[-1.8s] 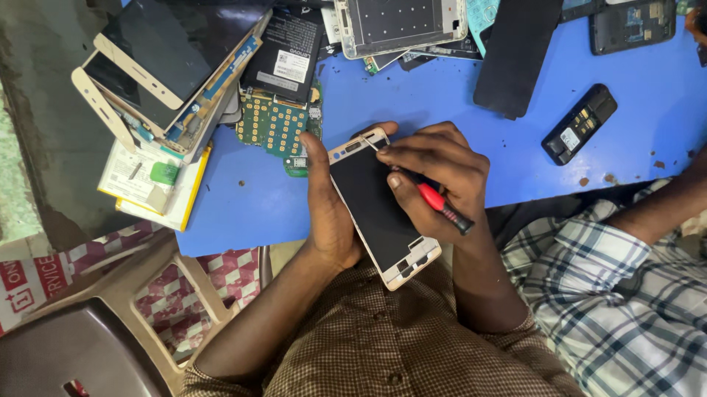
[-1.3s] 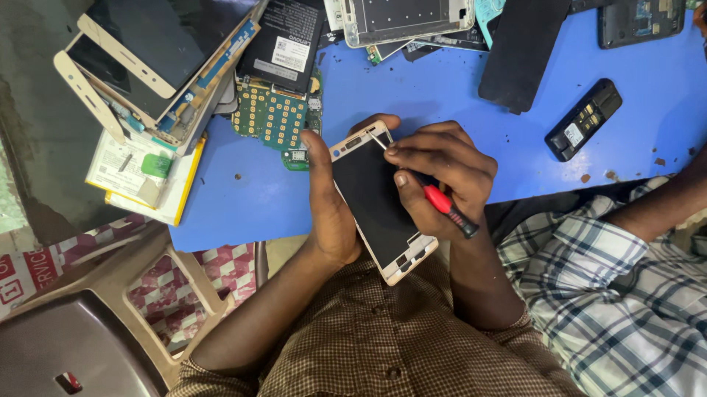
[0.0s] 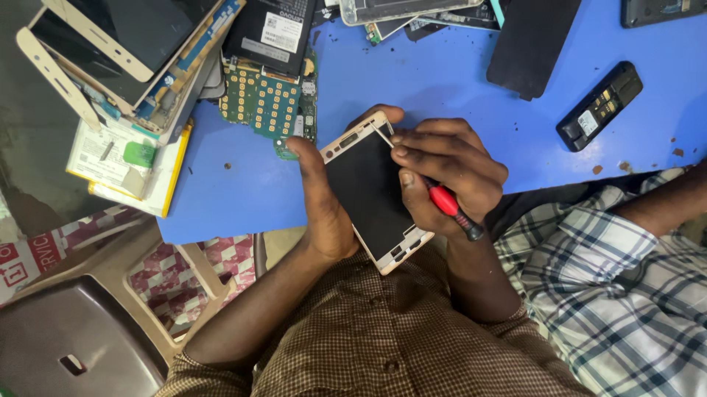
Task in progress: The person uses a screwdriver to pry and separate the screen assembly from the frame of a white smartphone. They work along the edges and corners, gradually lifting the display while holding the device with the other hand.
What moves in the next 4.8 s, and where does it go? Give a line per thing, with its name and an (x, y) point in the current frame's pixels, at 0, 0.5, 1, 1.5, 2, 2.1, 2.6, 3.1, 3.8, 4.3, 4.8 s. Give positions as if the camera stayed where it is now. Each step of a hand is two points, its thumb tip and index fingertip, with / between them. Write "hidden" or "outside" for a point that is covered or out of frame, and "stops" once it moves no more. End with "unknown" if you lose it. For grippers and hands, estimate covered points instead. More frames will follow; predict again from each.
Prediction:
red and black screwdriver: (432, 187) (432, 190) (432, 193) (427, 193) (420, 194) (422, 193) (416, 198) (421, 197) (423, 196) (420, 194) (426, 191)
left hand: (282, 141)/(391, 120) (275, 148)/(390, 127) (277, 152)/(396, 130) (279, 146)/(394, 130) (279, 144)/(396, 132) (278, 143)/(396, 131) (282, 152)/(401, 131) (281, 150)/(401, 133) (286, 147)/(406, 135) stops
right hand: (397, 162)/(401, 149) (397, 164)/(403, 154) (396, 171)/(402, 159) (391, 173)/(399, 160) (382, 178)/(392, 164) (384, 172)/(393, 162) (378, 190)/(384, 174) (384, 185)/(390, 168) (389, 188)/(397, 169) (381, 182)/(388, 166) (389, 181)/(398, 163)

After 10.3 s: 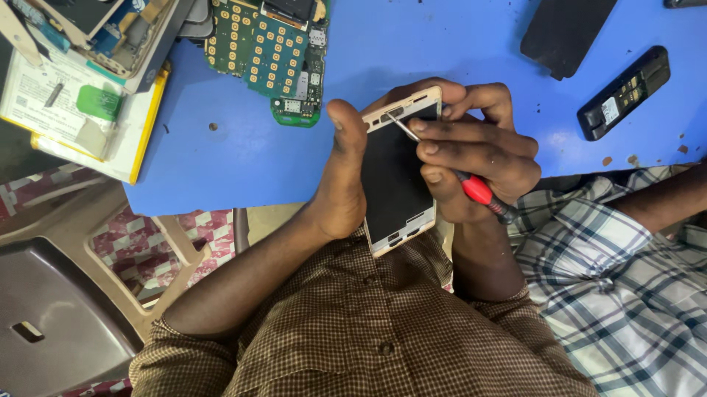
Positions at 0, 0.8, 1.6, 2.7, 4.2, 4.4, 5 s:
red and black screwdriver: (456, 173) (442, 176) (442, 178) stops
left hand: (323, 111)/(444, 104) (316, 108)/(437, 104) (321, 111)/(439, 105) (326, 117)/(442, 101) (329, 125)/(445, 101) (333, 123)/(441, 99) (330, 132)/(445, 98)
right hand: (421, 172)/(427, 150) (402, 159)/(411, 145) (402, 164)/(410, 150) (408, 164)/(415, 149) (408, 167)/(414, 153) (408, 159)/(416, 148) (408, 165)/(413, 154)

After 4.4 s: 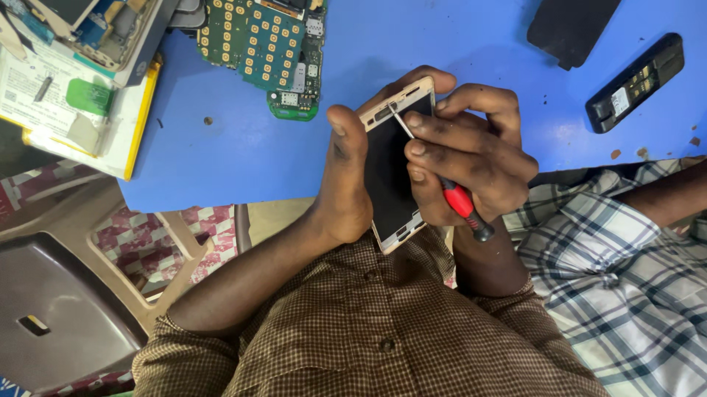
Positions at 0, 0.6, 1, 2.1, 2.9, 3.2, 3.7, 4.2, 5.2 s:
left hand: (326, 119)/(441, 91) (323, 129)/(445, 90) (324, 133)/(445, 95) (323, 135)/(446, 95) (318, 123)/(442, 94) (322, 126)/(446, 93) (319, 132)/(447, 91) (319, 124)/(440, 94) (325, 128)/(443, 95)
right hand: (406, 155)/(415, 143) (407, 161)/(412, 149) (413, 168)/(420, 152) (406, 170)/(416, 157) (407, 157)/(415, 148) (403, 166)/(413, 151) stops

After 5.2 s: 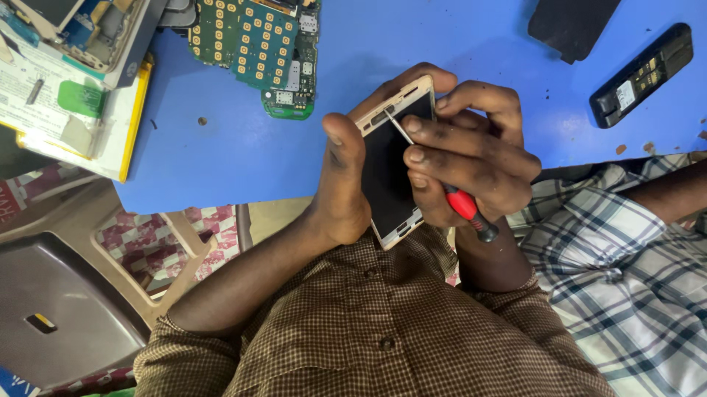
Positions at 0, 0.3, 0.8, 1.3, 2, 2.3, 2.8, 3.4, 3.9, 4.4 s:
red and black screwdriver: (444, 182) (440, 177) (443, 178) (447, 177) (443, 177) (441, 175) (439, 170) stops
left hand: (317, 128)/(441, 91) (316, 126)/(435, 90) (312, 129)/(442, 82) (320, 133)/(445, 83) (310, 125)/(439, 84) (314, 119)/(440, 85) (306, 107)/(430, 87) (301, 108)/(431, 88) (303, 105)/(433, 85) (309, 99)/(433, 85)
right hand: (404, 163)/(412, 149) (402, 157)/(411, 143) (408, 163)/(414, 145) (412, 166)/(419, 151) (407, 156)/(414, 146) (404, 152)/(413, 140) (396, 140)/(412, 136) (388, 155)/(400, 141) (395, 155)/(408, 141) (391, 142)/(408, 132)

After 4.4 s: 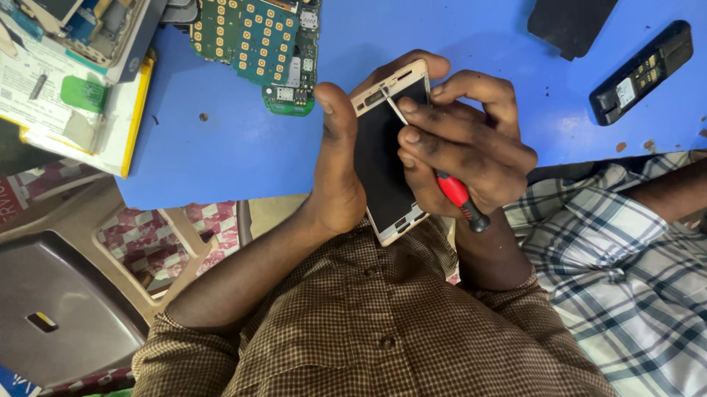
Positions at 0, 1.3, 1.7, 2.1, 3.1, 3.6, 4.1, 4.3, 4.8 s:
right hand: (389, 141)/(406, 131) (382, 145)/(397, 135) (383, 139)/(404, 131) (385, 131)/(402, 126) (384, 142)/(404, 131) (395, 144)/(411, 129) (386, 143)/(403, 126) (380, 158)/(394, 136) (403, 151)/(416, 127)

